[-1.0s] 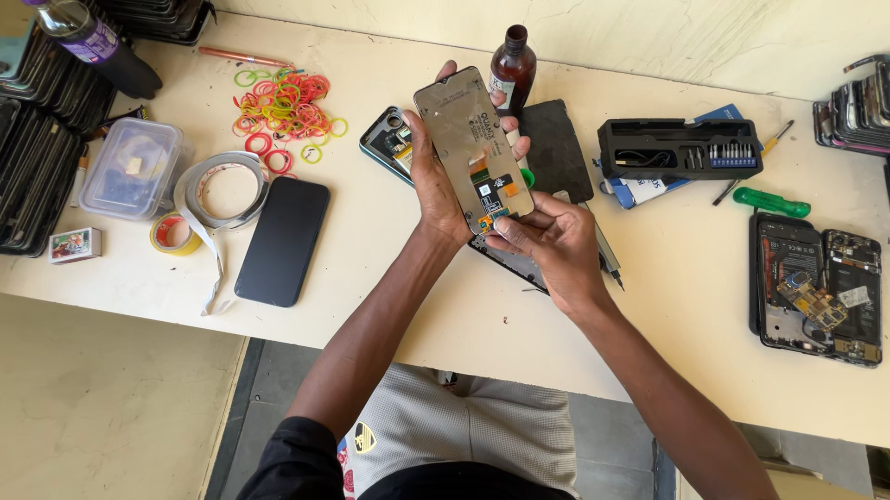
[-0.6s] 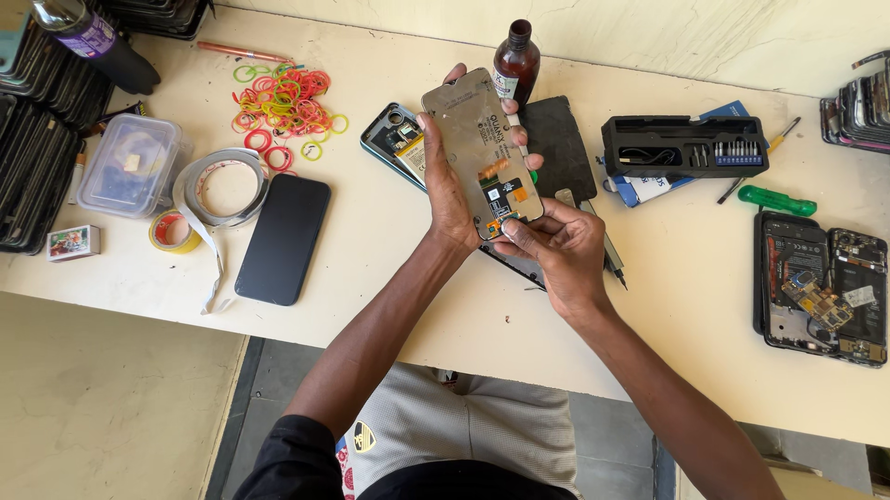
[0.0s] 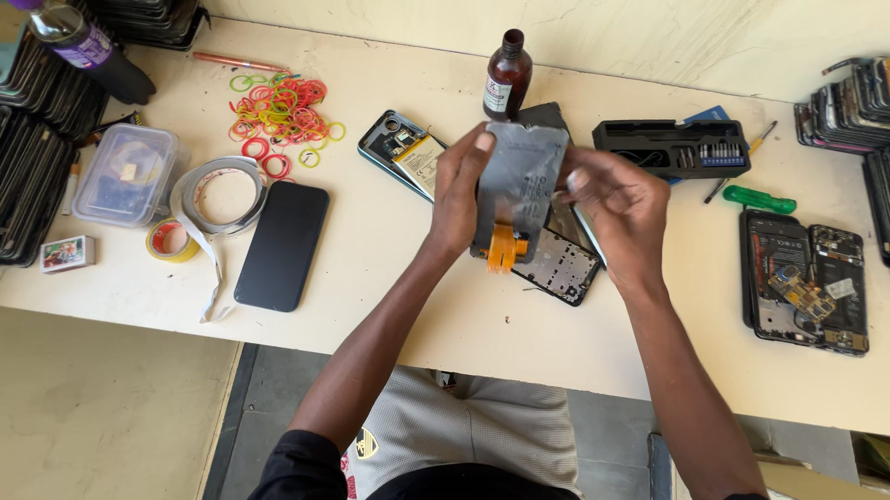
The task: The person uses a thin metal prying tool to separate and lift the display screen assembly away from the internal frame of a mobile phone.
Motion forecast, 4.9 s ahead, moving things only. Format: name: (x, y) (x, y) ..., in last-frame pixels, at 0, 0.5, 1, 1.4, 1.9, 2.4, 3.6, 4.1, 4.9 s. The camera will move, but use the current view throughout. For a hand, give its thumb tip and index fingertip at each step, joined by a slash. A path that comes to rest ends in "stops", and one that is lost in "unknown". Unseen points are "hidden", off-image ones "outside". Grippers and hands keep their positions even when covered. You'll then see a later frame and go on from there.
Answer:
phone display screen assembly with orange flex cable: (519, 192) (524, 219) (526, 228) (534, 217) (533, 222) (543, 210) (553, 233) (513, 276) (513, 276)
left hand: (484, 134)/(506, 124) (535, 158)/(534, 172) (543, 139)/(520, 169) (531, 169)/(519, 171) (512, 200)/(504, 201) (516, 218)/(510, 211) (483, 194)/(478, 160) (494, 207)/(496, 187) (550, 213)/(536, 217)
right hand: (569, 179)/(563, 158) (563, 174)/(562, 162) (565, 165)/(561, 154) (579, 166)/(574, 165) (574, 199)/(565, 191) (574, 228)/(566, 217) (595, 253)/(589, 239) (569, 234)/(574, 231) (539, 228)/(550, 230)

